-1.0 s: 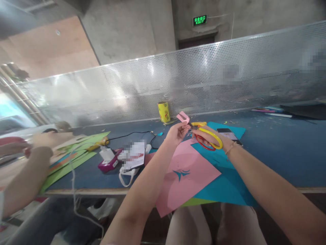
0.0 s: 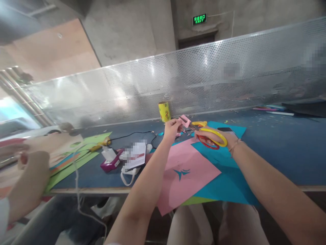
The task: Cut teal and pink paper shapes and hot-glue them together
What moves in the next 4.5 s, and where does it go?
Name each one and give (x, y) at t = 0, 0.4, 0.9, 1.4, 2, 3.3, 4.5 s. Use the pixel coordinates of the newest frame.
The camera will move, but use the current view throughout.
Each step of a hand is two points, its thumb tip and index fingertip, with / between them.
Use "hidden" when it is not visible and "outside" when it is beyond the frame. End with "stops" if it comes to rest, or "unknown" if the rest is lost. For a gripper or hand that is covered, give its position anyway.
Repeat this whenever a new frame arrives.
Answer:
scissors with yellow and red handles: (207, 135) (206, 135) (206, 135) (205, 135) (207, 135) hidden (213, 129)
notched pink paper scrap: (185, 121) (186, 121) (186, 121) (183, 116) (185, 118) (189, 121) (192, 127)
left hand: (182, 120)/(182, 125) (183, 120)/(183, 125) (184, 120)/(183, 124) (186, 122)/(186, 125) (183, 119)/(182, 125) (188, 123)/(185, 127) (186, 129)/(187, 131)

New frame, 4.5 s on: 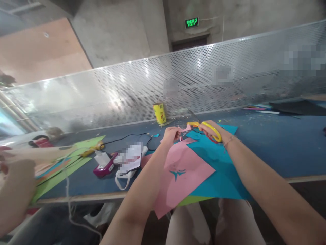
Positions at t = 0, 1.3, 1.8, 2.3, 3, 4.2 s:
scissors with yellow and red handles: (206, 129) (196, 134) (198, 134) (198, 134) (198, 127) (194, 136)
notched pink paper scrap: (187, 128) (176, 129) (176, 129) (176, 129) hidden hidden
small pink paper circle: hidden hidden hidden hidden (187, 131) (177, 123)
left hand: (181, 130)/(182, 132) (178, 140)/(182, 135) (173, 141)/(176, 140) (177, 138)/(175, 142) (187, 128)/(186, 130) (176, 123)/(177, 126)
right hand: (199, 128)/(203, 132) (199, 135)/(200, 135) (199, 135)/(200, 134) (197, 136)/(197, 134) (188, 131)/(193, 124) (184, 129)/(191, 136)

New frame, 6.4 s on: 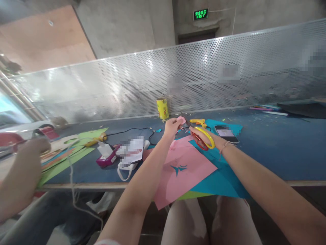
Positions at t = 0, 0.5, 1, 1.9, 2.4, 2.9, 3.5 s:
left hand: (183, 120)/(181, 124) (183, 122)/(181, 126) (185, 123)/(183, 124) (179, 117)/(179, 121) stops
right hand: (188, 127)/(194, 136) (192, 131)/(199, 135) (194, 133)/(197, 138) (191, 128)/(194, 130) (184, 131)/(189, 135) (184, 130)/(188, 136) (184, 127)/(190, 136)

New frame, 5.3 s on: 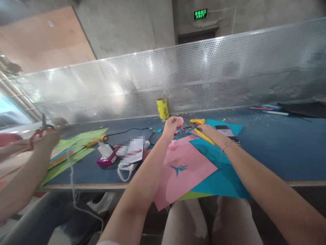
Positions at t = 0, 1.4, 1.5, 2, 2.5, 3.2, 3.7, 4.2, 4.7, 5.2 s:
small pink paper circle: (180, 121) (170, 118) (171, 118) (180, 118) (182, 119) (181, 119) (179, 119) (182, 122) (180, 121) (178, 118)
left hand: (182, 120)/(180, 120) (172, 119)/(170, 115) (173, 120)/(171, 116) (180, 118)/(180, 119) (182, 118)/(181, 121) (180, 118)/(180, 120) (179, 119)/(178, 120) (182, 123)/(181, 123) (182, 121)/(181, 120) (180, 118)/(181, 118)

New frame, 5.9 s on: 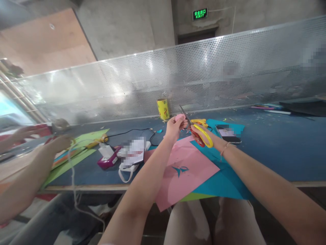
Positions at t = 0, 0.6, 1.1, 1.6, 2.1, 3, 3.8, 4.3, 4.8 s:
scissors with yellow and red handles: (199, 133) (199, 133) (200, 133) (210, 126) (218, 129) (198, 135) (197, 134) (196, 135) (198, 133)
left hand: (185, 117)/(184, 118) (185, 116)/(183, 118) (185, 119)/(183, 120) (185, 123)/(184, 123) (183, 126)/(184, 123) (181, 117)/(179, 122) stops
right hand: (189, 126)/(193, 133) (189, 126)/(194, 132) (190, 129)/(193, 133) (204, 121)/(206, 123) (215, 126)/(218, 128) (187, 131)/(190, 132) (188, 129)/(191, 134) (188, 127)/(191, 137) (190, 125)/(194, 133)

